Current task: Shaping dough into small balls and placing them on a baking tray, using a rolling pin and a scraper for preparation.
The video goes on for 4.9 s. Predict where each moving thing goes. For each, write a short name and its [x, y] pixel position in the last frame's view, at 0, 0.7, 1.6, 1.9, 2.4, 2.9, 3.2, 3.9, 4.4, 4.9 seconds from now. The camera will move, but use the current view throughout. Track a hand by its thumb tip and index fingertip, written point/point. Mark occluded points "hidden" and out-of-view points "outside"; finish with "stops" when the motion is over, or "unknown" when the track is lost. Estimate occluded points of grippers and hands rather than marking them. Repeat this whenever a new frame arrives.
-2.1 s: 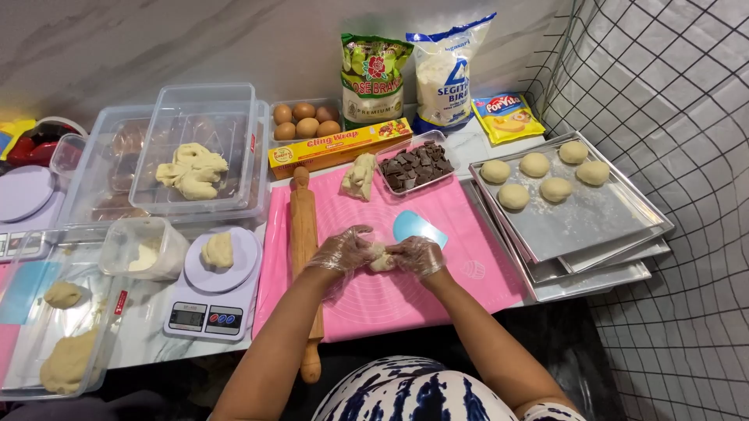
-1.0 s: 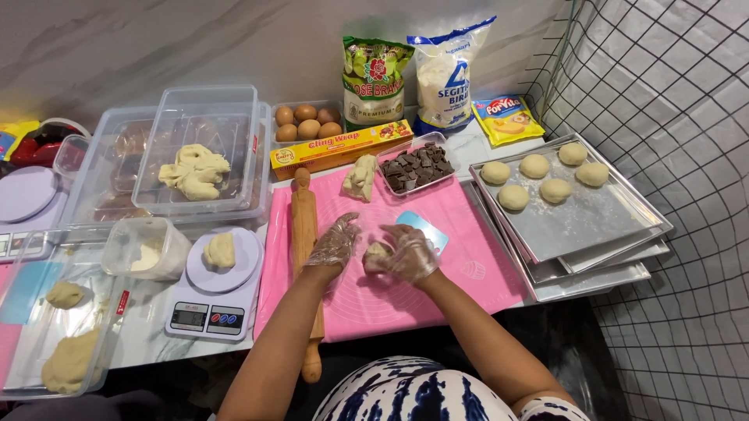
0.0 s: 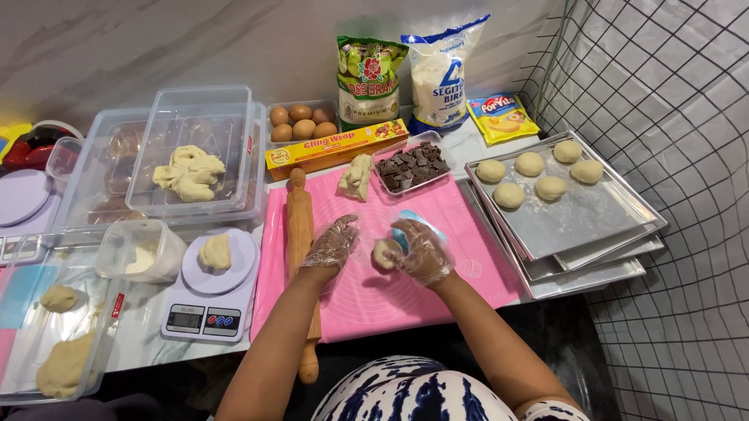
smooth round dough ball: [386, 254] [385, 240] [384, 283] stops
left hand: [362, 234]/[362, 221] [343, 220]/[371, 224] [362, 261]/[386, 270] [360, 268]/[376, 280] [360, 269]/[381, 273] [359, 268]/[382, 269] [361, 269]/[378, 273] [347, 282]/[369, 285] [340, 288]/[378, 274] [348, 270]/[379, 263]
right hand: [382, 253]/[387, 226] [359, 258]/[384, 212] [367, 320]/[373, 255] [365, 310]/[371, 262] [369, 308]/[376, 260] [367, 304]/[372, 260] [361, 308]/[380, 253] [368, 310]/[373, 264] [376, 302]/[386, 256] [370, 302]/[374, 264]

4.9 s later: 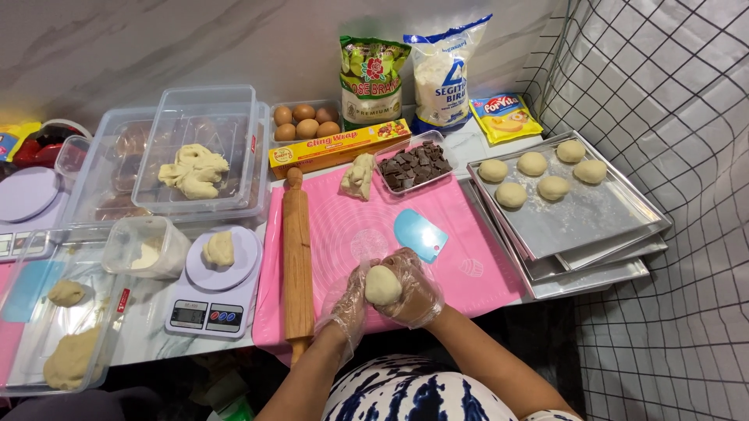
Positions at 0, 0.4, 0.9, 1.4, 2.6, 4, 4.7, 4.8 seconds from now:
smooth round dough ball: [382, 285] [380, 285] [376, 282] [353, 281] [365, 265] [374, 279] stops
left hand: [350, 270]/[380, 263] [357, 269]/[375, 258] [355, 268]/[363, 257] [332, 257]/[348, 259] [357, 271]/[359, 255] [355, 272]/[374, 276] stops
right hand: [371, 302]/[375, 264] [366, 304]/[371, 272] [369, 306]/[366, 275] [342, 302]/[341, 270] [387, 297]/[387, 240] [369, 309]/[369, 255] [389, 288]/[373, 259] [383, 289]/[371, 259]

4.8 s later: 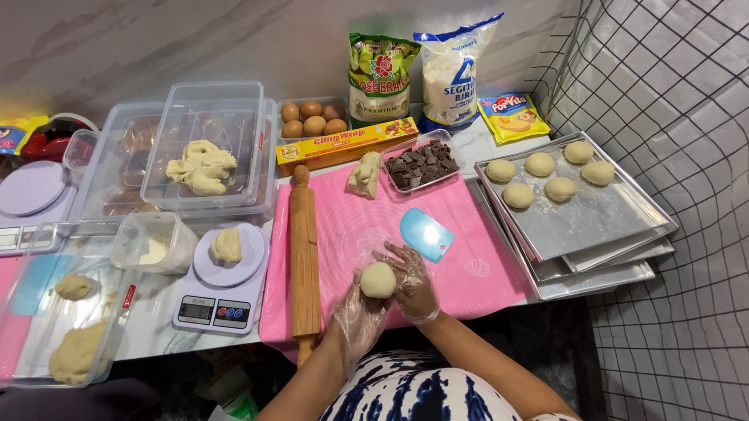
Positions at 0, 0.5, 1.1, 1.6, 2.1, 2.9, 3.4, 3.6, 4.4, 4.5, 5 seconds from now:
smooth round dough ball: [377, 280] [376, 282] [371, 286] [367, 286] [373, 288] [370, 292] [369, 287] [370, 289] [372, 287] [368, 292] [373, 299]
right hand: [387, 289]/[375, 258] [367, 296]/[372, 263] [372, 305]/[369, 271] [373, 299]/[367, 273] [372, 299]/[371, 271] [359, 316]/[366, 269] [359, 310]/[366, 265] [362, 308]/[365, 269] [369, 305]/[372, 265] [363, 315]/[365, 263] [364, 326]/[365, 279]

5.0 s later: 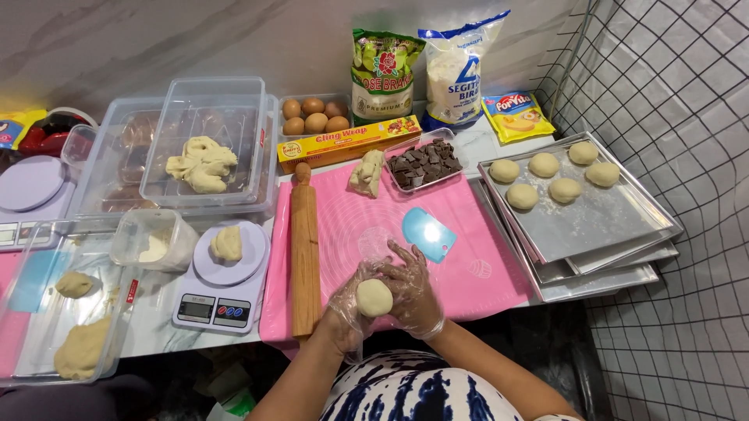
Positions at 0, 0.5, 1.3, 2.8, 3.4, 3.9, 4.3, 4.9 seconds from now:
smooth round dough ball: [373, 297] [364, 285] hidden [543, 230] stops
left hand: [363, 261]/[385, 263] [352, 259]/[370, 264] [379, 273]/[397, 265] [264, 283]/[302, 252] [298, 281]/[314, 257] [296, 288]/[322, 269] [281, 291]/[300, 259] [236, 244]/[223, 229]
right hand: [365, 325]/[366, 277] [359, 304]/[359, 261] [400, 271]/[362, 253] [527, 233]/[554, 213] [401, 234]/[405, 207] [381, 197]/[349, 182] [362, 189]/[352, 175] [415, 246]/[422, 224]

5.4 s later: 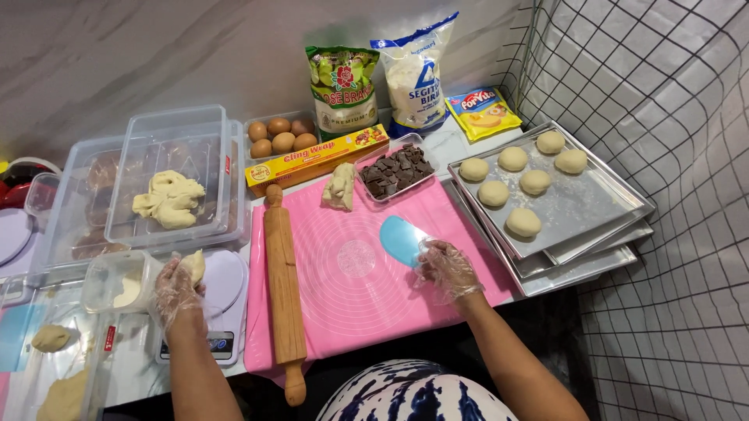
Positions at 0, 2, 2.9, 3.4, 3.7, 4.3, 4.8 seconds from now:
small rough dough piece: [191, 267] [381, 267] [373, 294] [377, 262] [380, 275] hidden hidden
left hand: [187, 269]/[179, 257] [332, 295]/[331, 278] [341, 307]/[342, 286] [342, 302]/[343, 288] [341, 302]/[342, 289] [341, 304]/[343, 286] [342, 306]/[336, 280]
right hand: [427, 249]/[428, 242] [376, 269]/[377, 260] [356, 301]/[358, 305] [368, 274]/[374, 267] [400, 241]/[392, 235] [370, 281]/[368, 247] [347, 319]/[352, 273]

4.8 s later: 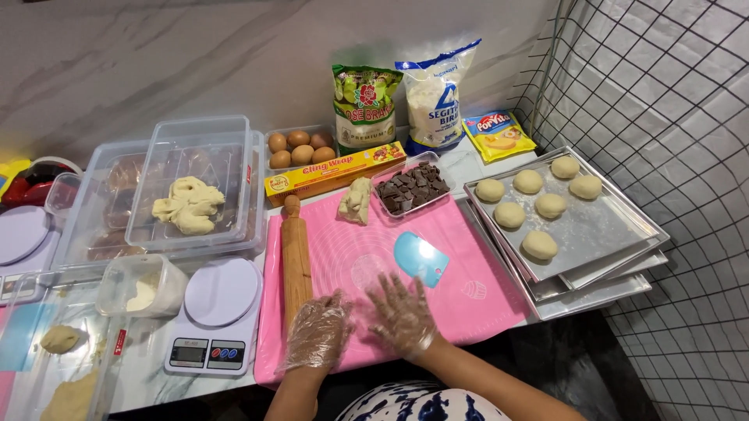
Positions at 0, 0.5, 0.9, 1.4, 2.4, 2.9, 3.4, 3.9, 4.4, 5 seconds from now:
left hand: [350, 321]/[346, 294] [344, 319]/[344, 312] [348, 321]/[345, 302] [350, 318]/[350, 299] [343, 311]/[351, 317] [349, 320]/[345, 301] [379, 328]/[359, 353] [409, 370]/[417, 374] [337, 326]/[336, 282] [339, 322]/[332, 292]
right hand: [357, 335]/[364, 289] [347, 331]/[346, 282] [356, 286]/[367, 244] [380, 289]/[383, 254] [345, 337]/[342, 286] [350, 284]/[359, 248] [431, 298]/[434, 242] [410, 234]/[406, 211] [334, 327]/[331, 283] [335, 320]/[342, 269]

